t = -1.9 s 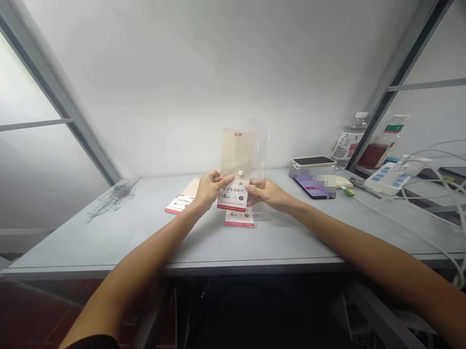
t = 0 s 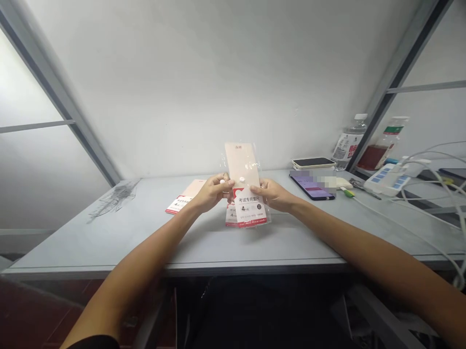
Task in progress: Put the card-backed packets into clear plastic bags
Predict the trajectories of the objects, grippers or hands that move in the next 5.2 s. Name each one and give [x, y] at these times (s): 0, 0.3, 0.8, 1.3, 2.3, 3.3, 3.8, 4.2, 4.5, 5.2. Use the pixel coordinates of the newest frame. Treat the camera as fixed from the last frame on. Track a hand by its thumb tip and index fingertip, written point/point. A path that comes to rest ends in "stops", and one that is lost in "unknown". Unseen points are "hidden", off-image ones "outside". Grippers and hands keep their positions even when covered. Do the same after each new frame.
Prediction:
beige card with red and white label: [245, 184] [244, 187] [241, 192] [242, 185] [245, 182] [245, 178] [242, 180] [237, 185] [238, 193] [241, 201]
clear plastic bag with snap: [244, 183] [242, 185] [239, 190] [241, 184] [244, 180] [245, 176] [242, 178] [237, 185] [238, 192] [240, 200]
left hand: [236, 183]/[225, 187] [235, 180]/[222, 187] [237, 184]/[222, 188] [236, 185]/[223, 190] [239, 186]/[236, 191] [239, 186]/[237, 190] [238, 183]/[236, 190] [236, 181]/[233, 189] [237, 189]/[230, 198] [236, 206]/[233, 195]
right hand: [250, 189]/[240, 192] [248, 184]/[243, 192] [246, 186]/[237, 190] [246, 187]/[242, 179] [250, 189]/[247, 179] [249, 190]/[250, 179] unknown

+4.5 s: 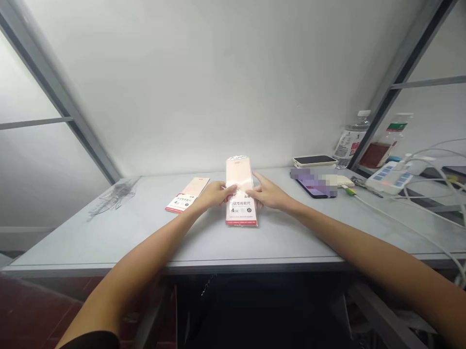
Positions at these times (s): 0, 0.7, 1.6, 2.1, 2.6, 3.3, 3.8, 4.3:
beige card with red and white label: [240, 190] [242, 198] [246, 202] stops
clear plastic bag with snap: [240, 189] [243, 197] [247, 202] stops
beige card with red and white label: [188, 195] [188, 195] [194, 199] [197, 194] [199, 190] [231, 183] [239, 187] [239, 185]
clear plastic bag with snap: hidden hidden [279, 200] [284, 197] [283, 194] [269, 168] [271, 166] [271, 165]
left hand: [238, 187]/[231, 195] [237, 204]/[233, 193] [216, 187]/[206, 182] unknown
right hand: [246, 192]/[247, 174] [248, 198]/[247, 188] [263, 184]/[264, 185] [271, 191]/[287, 188] [273, 191]/[287, 189] [270, 164]/[265, 160] [275, 158]/[268, 153] [275, 159]/[267, 149]

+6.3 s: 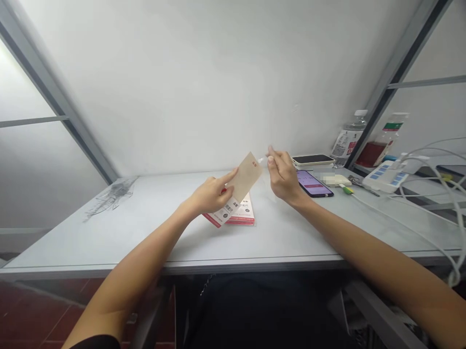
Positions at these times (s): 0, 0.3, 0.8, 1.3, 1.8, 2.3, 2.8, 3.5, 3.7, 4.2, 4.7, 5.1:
beige card with red and white label: [234, 189] [236, 192] [234, 190] [231, 185] [228, 178] [225, 170] [224, 167] [224, 164] [227, 166] [227, 171] [233, 174] [233, 175]
clear plastic bag with snap: [268, 163] [269, 163] [267, 163] [265, 161] [265, 156] [259, 158] [256, 162] [259, 168] [260, 176] [262, 173] stops
left hand: [231, 189]/[236, 168] [232, 192]/[240, 172] [228, 190]/[235, 169] [228, 185]/[231, 166] [223, 175]/[220, 158] [220, 169]/[210, 152] [220, 166]/[219, 168] [220, 163]/[217, 169] [222, 165]/[220, 168] [224, 170]/[225, 170] [230, 174]/[229, 181] [230, 175]/[224, 185]
right hand: [271, 160]/[266, 146] [273, 158]/[267, 146] [273, 158]/[266, 148] [273, 159]/[264, 148] [282, 152]/[265, 146] [275, 156]/[255, 152] [271, 159]/[252, 157] [263, 165]/[246, 164] [256, 170]/[242, 169] [262, 164]/[250, 158] [262, 163]/[249, 159] [262, 164]/[252, 158]

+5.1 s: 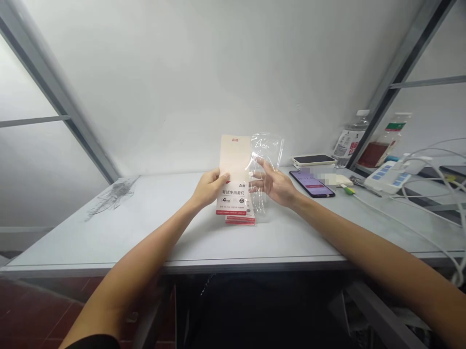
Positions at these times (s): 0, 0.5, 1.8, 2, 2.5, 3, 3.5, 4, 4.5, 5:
beige card with red and white label: [234, 174] [232, 175] [237, 176] [242, 181] [243, 179] [240, 175] [244, 181] [247, 181] [246, 190] [244, 190]
clear plastic bag with snap: [264, 175] [265, 175] [261, 177] [256, 180] [256, 179] [246, 173] [246, 179] [246, 179] [244, 188] [242, 189]
left hand: [230, 174]/[225, 184] [229, 174]/[224, 183] [234, 176]/[233, 184] [240, 182]/[239, 192] [239, 183]/[239, 190] [237, 181]/[226, 184] [237, 185]/[234, 189] [240, 188]/[235, 193] [239, 190]/[246, 186] [239, 186]/[234, 190]
right hand: [263, 163]/[253, 158] [265, 162]/[254, 155] [253, 173]/[248, 173] [253, 174]/[245, 175] [255, 170]/[252, 178] [251, 179]/[246, 188] [251, 179]/[246, 186] [250, 183]/[241, 190] [246, 183]/[234, 201] [244, 184]/[231, 201]

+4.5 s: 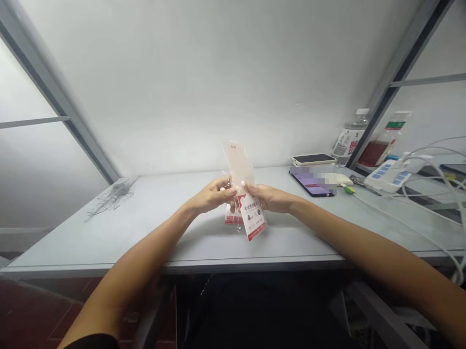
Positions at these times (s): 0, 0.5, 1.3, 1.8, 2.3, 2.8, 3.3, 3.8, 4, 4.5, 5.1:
beige card with red and white label: [245, 191] [243, 191] [241, 177] [242, 174] [243, 166] [243, 170] [239, 173] [238, 172] [238, 174] [239, 178] [235, 204]
clear plastic bag with snap: [244, 189] [242, 190] [239, 176] [239, 171] [241, 164] [240, 168] [239, 171] [238, 170] [238, 172] [239, 177] [235, 203]
left hand: [238, 191]/[245, 187] [239, 187]/[233, 191] [236, 180]/[226, 186] [237, 179]/[229, 187] [234, 178]/[232, 182] [237, 180]/[227, 182] [238, 183]/[236, 182] [237, 181]/[236, 188] [237, 181]/[234, 188] [234, 178]/[228, 173] [228, 189]/[213, 199]
right hand: [245, 184]/[234, 202] [243, 185]/[231, 201] [245, 184]/[243, 178] [246, 184]/[246, 180] [248, 181]/[247, 175] [248, 183]/[246, 176] [247, 189]/[245, 182] [247, 189]/[244, 181] [247, 192]/[241, 182] [246, 184]/[251, 197] [249, 185]/[255, 190]

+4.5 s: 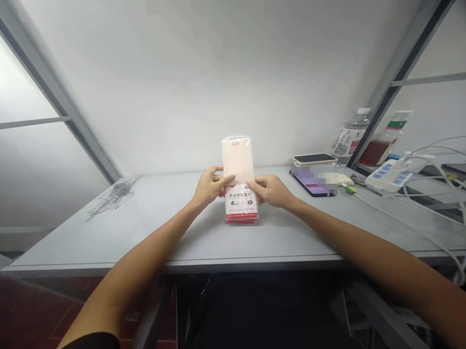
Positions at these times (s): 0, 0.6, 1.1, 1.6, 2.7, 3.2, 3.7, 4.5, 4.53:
beige card with red and white label: [240, 177] [236, 203] [236, 202] [238, 203] [246, 192] [246, 193] [245, 195] stops
clear plastic bag with snap: [240, 176] [236, 202] [236, 201] [238, 202] [246, 191] [246, 193] [245, 194] stops
left hand: [235, 177]/[229, 173] [229, 189]/[214, 199] [232, 193]/[219, 202] [233, 194]/[224, 199] [242, 189]/[235, 189] [237, 190]/[233, 194] [238, 190]/[235, 196] [239, 184]/[235, 197] [239, 184]/[235, 197]
right hand: [247, 183]/[252, 196] [250, 184]/[256, 189] [249, 188]/[253, 192] [247, 191]/[251, 195] [244, 186]/[239, 193] [243, 194]/[242, 199] [241, 194]/[236, 196] [242, 194]/[245, 203] [242, 194]/[246, 203]

